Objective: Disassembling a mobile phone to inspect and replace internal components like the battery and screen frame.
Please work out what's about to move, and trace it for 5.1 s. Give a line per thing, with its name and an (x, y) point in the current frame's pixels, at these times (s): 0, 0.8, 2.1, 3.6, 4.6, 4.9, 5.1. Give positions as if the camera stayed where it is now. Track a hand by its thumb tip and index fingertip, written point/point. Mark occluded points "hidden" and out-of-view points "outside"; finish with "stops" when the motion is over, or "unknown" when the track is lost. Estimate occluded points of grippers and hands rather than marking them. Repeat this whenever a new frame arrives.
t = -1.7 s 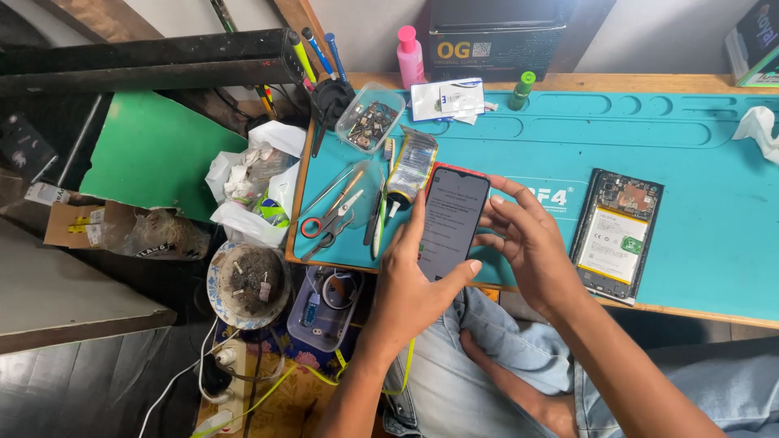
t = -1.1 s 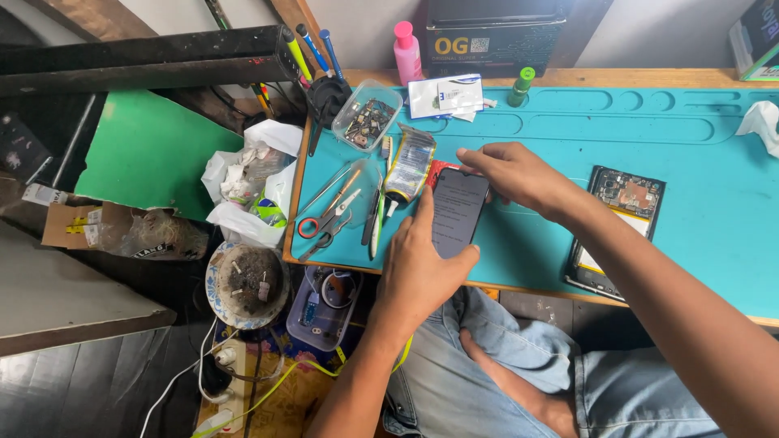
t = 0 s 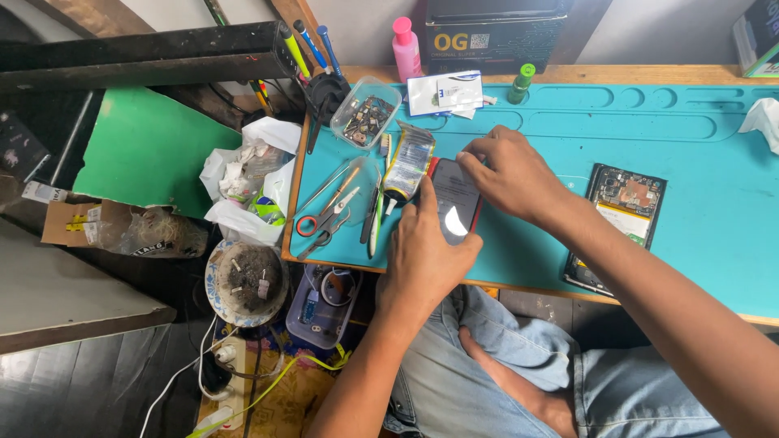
left hand: (464, 238)/(424, 181) (465, 238)/(421, 180) (469, 247)/(424, 200) (471, 236)/(430, 180) stops
right hand: (467, 155)/(466, 160) (489, 194)/(492, 157) (501, 193)/(499, 167) (518, 188)/(509, 188) stops

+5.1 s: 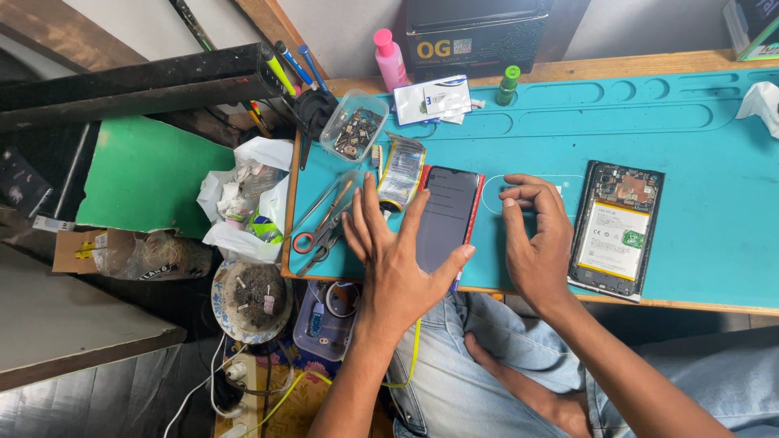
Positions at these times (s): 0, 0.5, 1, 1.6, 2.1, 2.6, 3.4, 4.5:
left hand: (476, 248)/(427, 189) (478, 247)/(428, 190) (478, 245)/(430, 189) (467, 295)/(438, 248) (463, 270)/(421, 212) (467, 249)/(421, 192) (423, 300)/(420, 295) (462, 366)/(473, 343)
right hand: (513, 196)/(502, 196) (511, 196)/(502, 197) (512, 197)/(501, 196) (507, 204)/(504, 199) (507, 203)/(504, 198) (505, 202)/(502, 197) (485, 215)/(483, 170) (498, 212)/(497, 174)

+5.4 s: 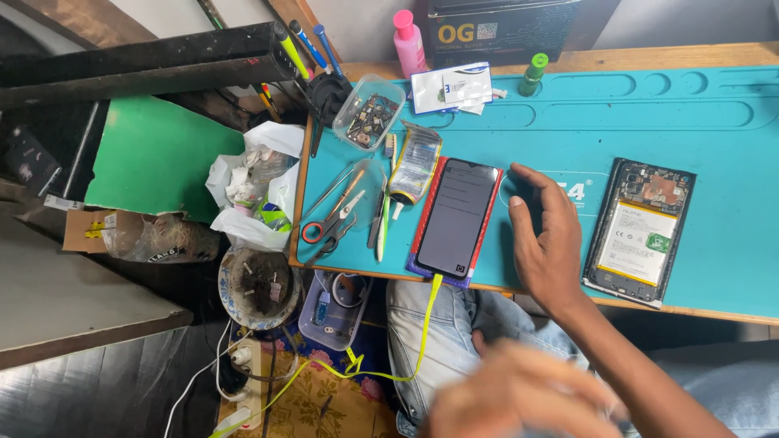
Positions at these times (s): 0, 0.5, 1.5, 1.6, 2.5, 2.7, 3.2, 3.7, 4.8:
left hand: (521, 396)/(593, 431) (486, 255)/(448, 202) (471, 278)/(426, 231) (471, 278)/(424, 230) (475, 277)/(422, 228) (476, 278)/(423, 229) (474, 278)/(420, 228) (476, 277)/(420, 228) (484, 313)/(448, 259)

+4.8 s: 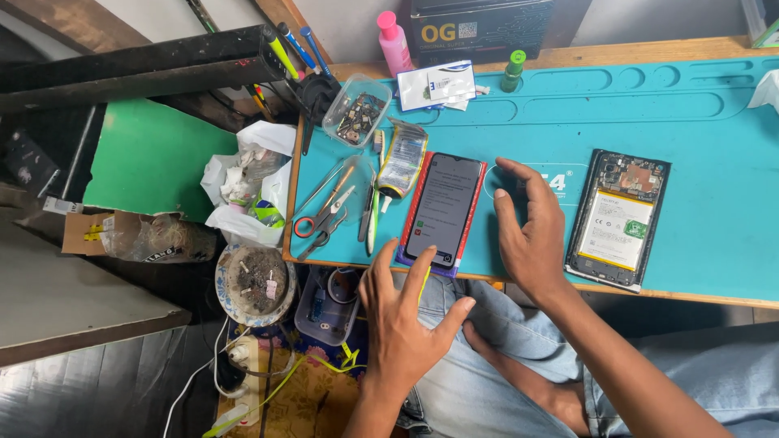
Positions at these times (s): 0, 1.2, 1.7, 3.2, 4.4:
left hand: (469, 302)/(434, 250) (461, 293)/(413, 241) (460, 295)/(412, 242) (463, 296)/(423, 241) (531, 268)/(526, 238)
right hand: (500, 196)/(500, 164) (501, 194)/(500, 164) (500, 194)/(500, 164) (498, 195)/(499, 165) (595, 192)/(593, 151)

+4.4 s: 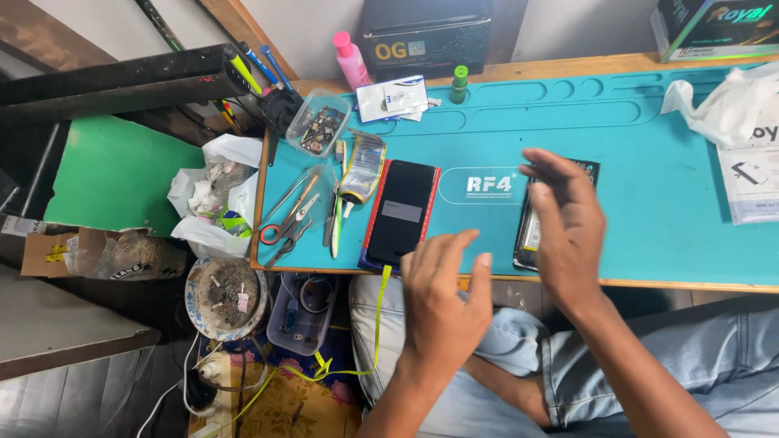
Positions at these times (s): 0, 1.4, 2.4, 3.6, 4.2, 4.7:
opened phone with exposed battery: (536, 225) (607, 210) (599, 234) (592, 257) (589, 249) (553, 209)
left hand: (485, 262)/(478, 233) (604, 259)/(560, 168) (546, 229)/(613, 220) (544, 246)/(626, 249) (573, 260)/(573, 240) (540, 219)/(527, 205)
right hand: (538, 191)/(534, 154) (630, 202)/(637, 165) (635, 223)/(625, 194) (648, 234)/(622, 209) (653, 236)/(637, 187) (766, 199)/outside

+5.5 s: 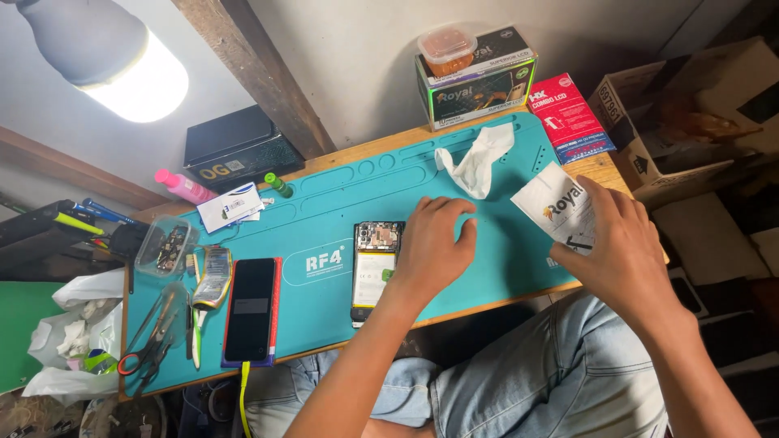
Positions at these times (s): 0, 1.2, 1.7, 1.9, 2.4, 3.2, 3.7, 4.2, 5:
white Royal packaging sleeve: (560, 209) (536, 232) (540, 238) (545, 252) (520, 228) (581, 223) (595, 222) (588, 218) (578, 221)
left hand: (468, 225)/(472, 212) (495, 223)/(499, 217) (492, 231)/(498, 229) (504, 256)/(523, 234) (484, 228)/(485, 212) (444, 192)/(444, 186) (446, 190)/(435, 176) (488, 234)/(438, 181) (486, 227)/(440, 177)
right hand: (560, 257)/(584, 180) (534, 272)/(538, 199) (543, 279)/(534, 209) (569, 275)/(536, 264) (528, 273)/(518, 194) (595, 270)/(584, 193) (605, 270)/(599, 191) (597, 267)/(592, 185) (585, 267)/(581, 191)

